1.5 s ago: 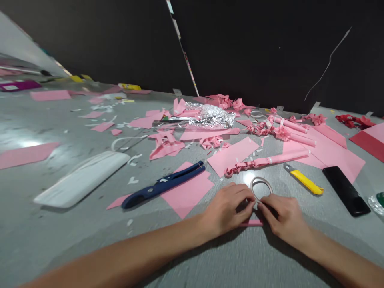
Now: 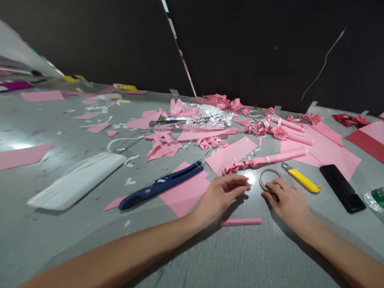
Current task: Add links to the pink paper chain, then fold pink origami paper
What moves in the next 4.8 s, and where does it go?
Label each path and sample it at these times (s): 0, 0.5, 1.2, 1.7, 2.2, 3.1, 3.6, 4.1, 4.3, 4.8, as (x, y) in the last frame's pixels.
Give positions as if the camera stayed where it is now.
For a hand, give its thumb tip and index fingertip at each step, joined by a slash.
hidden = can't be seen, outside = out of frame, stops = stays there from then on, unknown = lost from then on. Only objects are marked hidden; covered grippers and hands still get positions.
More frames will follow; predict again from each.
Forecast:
folded pink paper strip: (241, 222) (241, 222) (251, 225) (252, 226) (256, 221) (253, 214) (253, 214) (253, 214) (252, 214) (249, 216)
left hand: (251, 188)/(251, 183) (252, 201)/(256, 202) (243, 223)/(240, 232) (243, 228)/(243, 235) (252, 256)/(255, 230) (259, 278)/(263, 223) stops
right hand: (264, 190)/(265, 190) (260, 202)/(255, 206) (263, 230)/(253, 214) (262, 234)/(252, 217) (273, 214)/(269, 218) (266, 215)/(272, 228) (267, 215)/(273, 229) (265, 210)/(277, 226) (264, 211)/(276, 227) (262, 215)/(276, 225)

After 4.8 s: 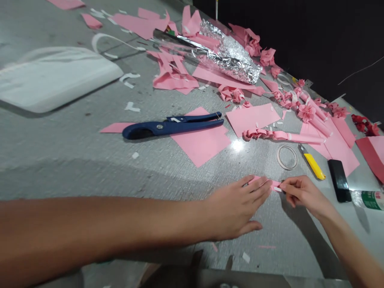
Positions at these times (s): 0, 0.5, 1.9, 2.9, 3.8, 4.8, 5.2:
white tape roll: (287, 157) (287, 157) (287, 157) (287, 157) (287, 157) (265, 171) (265, 173)
folded pink paper strip: (268, 184) (270, 185) (265, 182) (273, 184) (270, 179) (276, 183) (276, 183)
left hand: (263, 229)/(272, 192) (264, 229)/(274, 191) (264, 230)/(272, 192) (261, 227)/(267, 192) (258, 215)/(264, 188) (263, 188)/(254, 185) (266, 186)/(256, 188)
right hand: (277, 186)/(284, 197) (274, 188)/(285, 196) (275, 184)/(271, 190) (303, 183)/(295, 177) (272, 192)/(264, 196) (272, 191)/(265, 191) (270, 194)/(265, 191)

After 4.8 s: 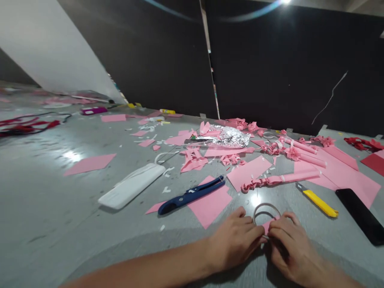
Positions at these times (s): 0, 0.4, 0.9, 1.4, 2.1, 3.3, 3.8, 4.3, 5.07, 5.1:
white tape roll: (267, 218) (266, 219) (272, 214) (277, 210) (273, 214) (281, 213) (281, 215) (291, 192) (289, 191) (289, 191)
left hand: (265, 237)/(259, 237) (264, 233)/(258, 239) (262, 226)/(267, 219) (266, 231)/(273, 225) (263, 231)/(266, 231) (265, 229)/(266, 227) (257, 212)/(257, 217) (258, 208)/(256, 211) (257, 219)/(263, 212) (255, 219)/(262, 214)
right hand: (276, 240)/(267, 240) (275, 244)/(267, 241) (275, 233)/(267, 233) (274, 227)/(269, 231) (271, 228)/(266, 232) (275, 232)/(265, 230) (276, 236)/(265, 227) (286, 201)/(281, 194) (278, 215)/(277, 221) (281, 212)/(279, 219)

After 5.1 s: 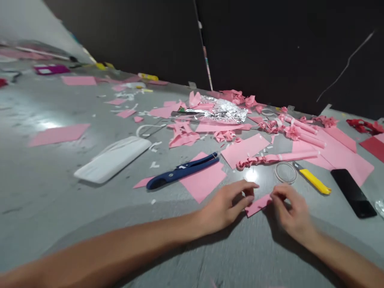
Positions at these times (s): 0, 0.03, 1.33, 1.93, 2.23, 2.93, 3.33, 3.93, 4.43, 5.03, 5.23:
folded pink paper strip: (259, 206) (260, 204) (261, 197) (259, 198) (259, 199) (262, 198) (259, 199) (258, 196) (247, 184) (249, 182) (252, 181)
left hand: (250, 196)/(257, 190) (249, 196)/(256, 191) (258, 233)/(262, 211) (260, 230)/(262, 212) (259, 230)/(264, 209) (259, 228)/(265, 209) (251, 213)/(259, 211) (248, 194)/(255, 194) (244, 193)/(251, 197) (254, 200)/(256, 202) (254, 199)/(256, 202)
right hand: (273, 193)/(271, 199) (276, 190)/(274, 196) (265, 191)/(271, 198) (259, 192)/(269, 198) (262, 192)/(270, 197) (266, 190)/(272, 190) (268, 191)/(266, 191) (266, 200)/(266, 208) (262, 198)/(265, 206) (259, 203)/(259, 210) (259, 203)/(258, 210)

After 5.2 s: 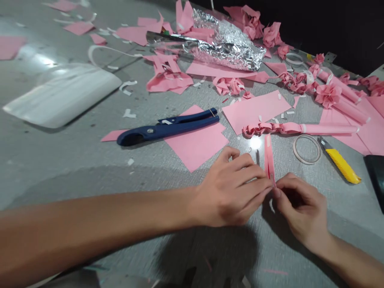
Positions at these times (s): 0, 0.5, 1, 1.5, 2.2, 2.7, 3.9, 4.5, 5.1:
folded pink paper strip: (269, 161) (273, 165) (274, 169) (274, 170) (275, 171) (271, 167) (265, 171) (268, 205) (275, 207)
left hand: (268, 183)/(270, 188) (268, 184)/(268, 189) (267, 184)/(267, 190) (268, 184)/(267, 191) (269, 185)/(269, 191) (271, 188)/(270, 189) (256, 146)/(258, 142) (273, 189)/(269, 200) (274, 185)/(270, 195)
right hand: (272, 188)/(270, 197) (272, 191)/(269, 200) (271, 191)/(268, 200) (271, 191)/(269, 202) (271, 192)/(270, 201) (272, 192)/(270, 201) (277, 190)/(273, 200) (268, 193)/(265, 206) (272, 193)/(270, 204)

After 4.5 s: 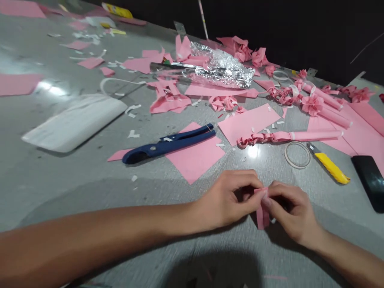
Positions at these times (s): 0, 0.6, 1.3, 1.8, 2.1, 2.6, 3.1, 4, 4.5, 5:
left hand: (265, 194)/(263, 204) (266, 190)/(263, 200) (258, 188)/(263, 191) (260, 191)/(263, 191) (262, 192)/(261, 193) (262, 191)/(264, 196) (261, 191)/(262, 195) (259, 191)/(259, 197) stops
right hand: (262, 198)/(260, 211) (266, 197)/(265, 209) (265, 194)/(262, 203) (265, 195)/(261, 203) (266, 198)/(261, 207) (265, 199)/(259, 207) (264, 201)/(257, 205) (264, 201)/(256, 205) (264, 197)/(259, 207) (261, 197)/(260, 206)

